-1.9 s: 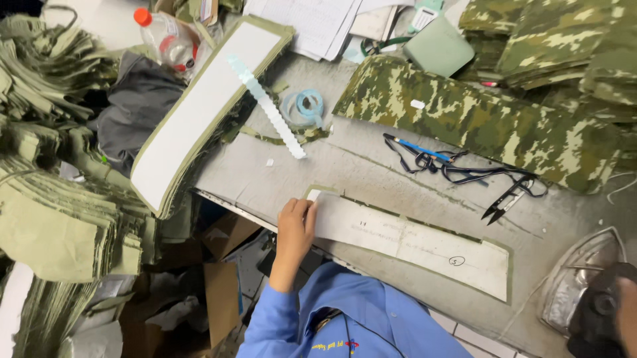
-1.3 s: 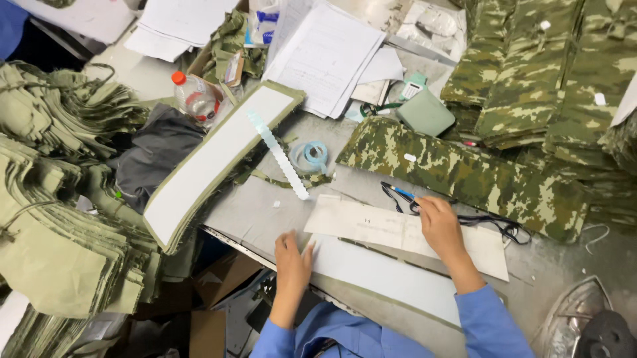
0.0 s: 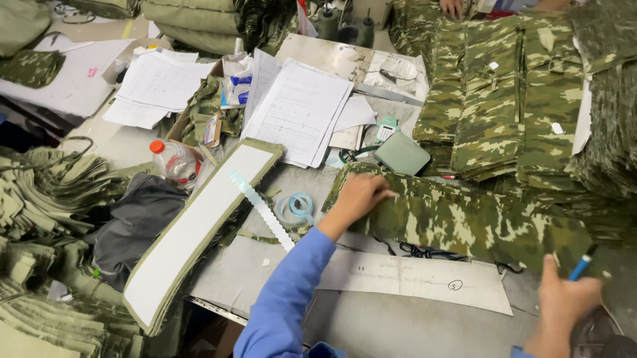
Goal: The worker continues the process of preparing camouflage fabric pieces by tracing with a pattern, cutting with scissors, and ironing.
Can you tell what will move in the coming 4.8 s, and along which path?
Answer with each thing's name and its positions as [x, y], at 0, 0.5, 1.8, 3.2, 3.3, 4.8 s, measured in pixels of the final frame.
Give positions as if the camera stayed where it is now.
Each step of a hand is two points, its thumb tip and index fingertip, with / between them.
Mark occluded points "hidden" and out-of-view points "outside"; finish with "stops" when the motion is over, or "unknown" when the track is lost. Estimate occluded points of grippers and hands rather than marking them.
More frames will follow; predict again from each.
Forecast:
white paper pattern: [413, 276] [413, 276] [413, 276] [413, 276] [413, 276] [402, 298]
blue pencil: [581, 265] [526, 272] [401, 212] [429, 203] [427, 203] [427, 249]
light blue sticker strip: [263, 209] [259, 214] [267, 219] [276, 211] stops
camouflage fabric piece with white backing: [468, 219] [446, 209] stops
camouflage fabric piece with white backing: [197, 234] [197, 234] [197, 234] [200, 216] [199, 216] [401, 320]
left hand: [397, 204]/[386, 196] [260, 211]/[242, 212] [253, 222]/[246, 218] [188, 242]/[164, 239] [188, 242]/[163, 238] [297, 267]/[295, 265]
right hand: [553, 263]/[574, 279] [495, 264]/[500, 262] [402, 209]/[401, 213] [403, 203]/[409, 203] [405, 203]/[409, 203] [532, 346]/[536, 332]

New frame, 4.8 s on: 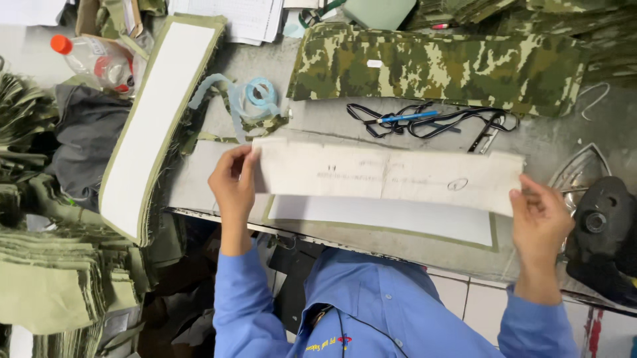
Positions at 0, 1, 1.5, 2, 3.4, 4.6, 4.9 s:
white paper pattern: [386, 176] [384, 208] [384, 208] [376, 207] [353, 202] [373, 207] [372, 206]
black thread snips: [487, 137] [487, 137] [487, 137] [481, 156] [305, 161] [460, 173] [465, 152]
camouflage fabric piece with white backing: [383, 216] [383, 216] [383, 216] [383, 216] [353, 183] [374, 187] [376, 186]
left hand: [258, 160]/[257, 158] [283, 198]/[282, 197] [284, 198]/[283, 195] [282, 196]/[283, 195] [295, 200]/[298, 192] [435, 197]/[439, 193] [436, 203]/[441, 200]
right hand: [513, 197]/[520, 183] [492, 227]/[491, 221] [508, 198]/[493, 182] [501, 157]/[477, 139] [307, 177]/[315, 157] [453, 197]/[458, 175] [470, 183]/[467, 148]

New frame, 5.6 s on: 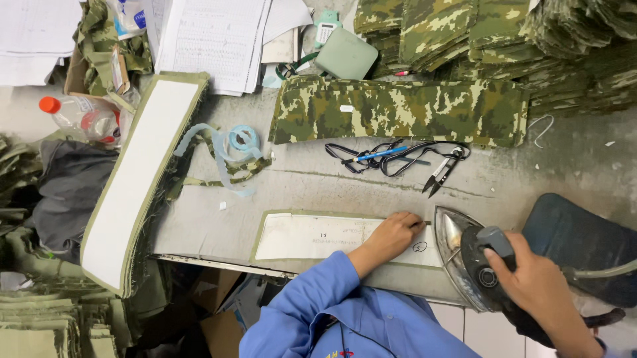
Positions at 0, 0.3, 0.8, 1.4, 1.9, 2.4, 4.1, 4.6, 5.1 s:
white paper pattern: [343, 237] [371, 242] [336, 238] [316, 252] [335, 241] [375, 243] [364, 181] stops
steam iron: [478, 264] [432, 242] [369, 230] [299, 222] [392, 250] [538, 217] stops
blue pencil: [380, 154] [380, 154] [380, 154] [380, 154] [380, 154] [380, 154] hidden [514, 110] [392, 169]
camouflage fabric piece with white backing: [346, 215] [369, 221] [324, 219] [307, 262] [319, 223] [373, 223] [467, 203] [418, 102] [402, 112]
left hand: [421, 235]/[423, 230] [368, 234]/[376, 227] [307, 221]/[311, 218] [278, 240]/[275, 230] [296, 239]/[287, 229] [278, 238]/[279, 239] [359, 200]/[368, 189] [341, 94]/[313, 82] [221, 158]/[208, 160]
right hand: [497, 256]/[510, 241] [436, 251]/[442, 226] [372, 235]/[379, 214] [299, 232]/[308, 212] [401, 250]/[406, 234] unknown

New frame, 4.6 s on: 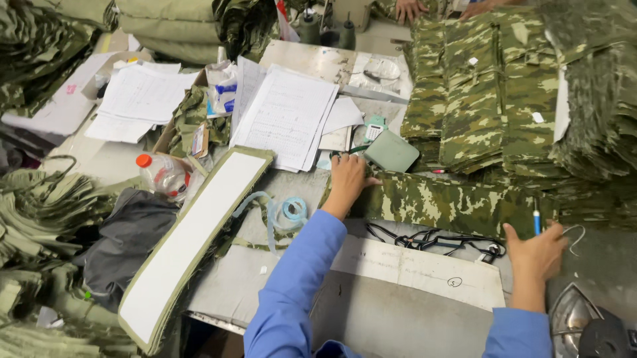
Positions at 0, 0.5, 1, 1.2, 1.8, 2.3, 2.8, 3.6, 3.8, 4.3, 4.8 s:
blue pencil: [536, 221] [426, 259] [347, 280] [347, 276] [356, 259] [413, 218] [437, 206] [438, 208] [439, 207] [442, 253] [442, 253]
light blue sticker strip: [269, 214] [269, 214] [261, 229] [281, 244] [324, 294] [265, 237] [271, 213] stops
camouflage fabric piece with white backing: [448, 202] [435, 208] stops
camouflage fabric piece with white backing: [191, 244] [191, 244] [191, 244] [191, 244] [191, 244] [191, 244] [196, 233] [196, 236] [193, 234] [319, 343] [402, 316]
left hand: [380, 187]/[356, 174] [270, 228]/[255, 227] [273, 236]/[265, 234] [285, 248]/[283, 240] [333, 283]/[338, 270] [258, 227]/[252, 218] [181, 241]/[170, 241] [190, 243]/[164, 244] [188, 244]/[162, 244] outside/[340, 343] [321, 271]/[309, 256]
right hand: [507, 230]/[551, 231] [418, 264]/[412, 259] [339, 292]/[338, 292] [330, 278]/[327, 273] [339, 265]/[338, 263] [409, 208]/[405, 216] [409, 205]/[415, 205] [411, 205]/[415, 206] [413, 204]/[417, 207] [403, 326]/[401, 262] [455, 305]/[472, 287]

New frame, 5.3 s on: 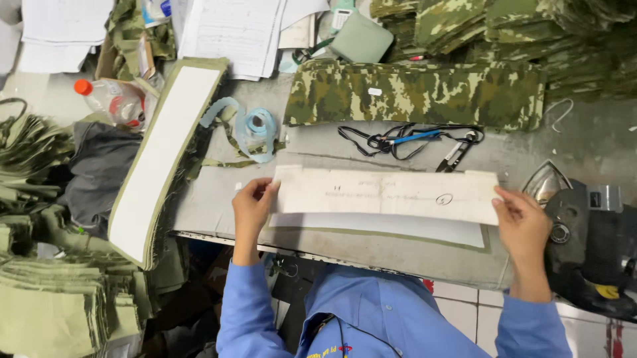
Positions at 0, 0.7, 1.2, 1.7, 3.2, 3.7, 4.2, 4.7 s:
white paper pattern: [383, 192] [376, 211] [376, 211] [365, 211] [373, 213] [366, 215] stops
steam iron: [572, 229] [572, 229] [572, 229] [572, 229] [572, 229] [572, 229] [572, 229] [539, 221]
black thread snips: [455, 155] [455, 155] [436, 144] [307, 168] [452, 174] [449, 178] [450, 157] [467, 150]
camouflage fabric piece with white backing: [378, 226] [378, 226] [378, 226] [357, 188] [371, 193] [365, 192] stops
left hand: [276, 188]/[275, 188] [280, 207]/[277, 206] [279, 208]/[280, 206] [279, 206]/[279, 203] [347, 202]/[340, 197] [430, 198]/[431, 198] [430, 206]/[435, 202] [432, 206]/[433, 202]
right hand: [497, 206]/[498, 195] [478, 207]/[474, 198] [445, 151]/[438, 148] [308, 180]/[316, 163] [449, 193]/[454, 172] [444, 199]/[450, 177] [458, 175]/[456, 147] [547, 219]/[573, 209]

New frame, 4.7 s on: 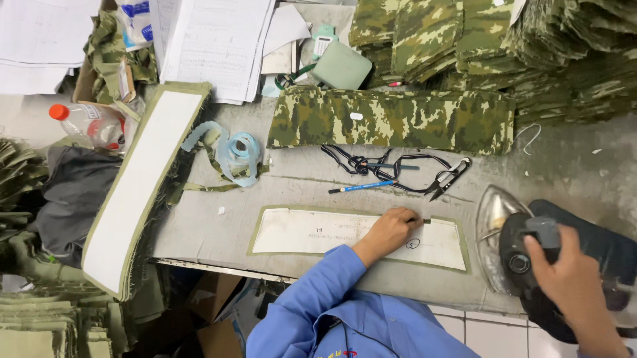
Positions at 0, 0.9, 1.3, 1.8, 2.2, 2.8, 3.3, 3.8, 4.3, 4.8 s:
white paper pattern: [353, 234] [314, 239] [306, 237] [303, 244] [329, 234] [375, 239] [363, 223] [365, 203] [358, 187] [358, 187]
steam iron: [523, 249] [356, 224] [352, 221] [325, 218] [390, 241] [541, 236] [541, 236] [541, 236] [541, 236] hidden
blue pencil: [363, 186] [363, 186] [363, 186] [363, 186] [363, 186] [363, 186] [352, 184] [381, 190] [323, 250] [535, 202]
camouflage fabric piece with white backing: [356, 213] [311, 214] [299, 212] [301, 252] [330, 213] [355, 247] [355, 247] [355, 247] [357, 240] [433, 168]
left hand: [420, 230]/[421, 226] [296, 223]/[308, 217] [290, 216]/[296, 214] [280, 224]/[276, 210] [295, 233]/[292, 220] [280, 239]/[286, 236] [281, 207]/[281, 206] [265, 224]/[257, 213] [269, 233]/[258, 198] [336, 163]/[338, 158]
right hand: [529, 245]/[553, 234] [344, 228]/[351, 208] [338, 228]/[347, 210] [306, 229]/[315, 211] [384, 245]/[391, 229] [477, 242]/[492, 212] [361, 193]/[362, 186] [377, 203]/[379, 198] [309, 245]/[304, 236] [540, 180]/[549, 195]

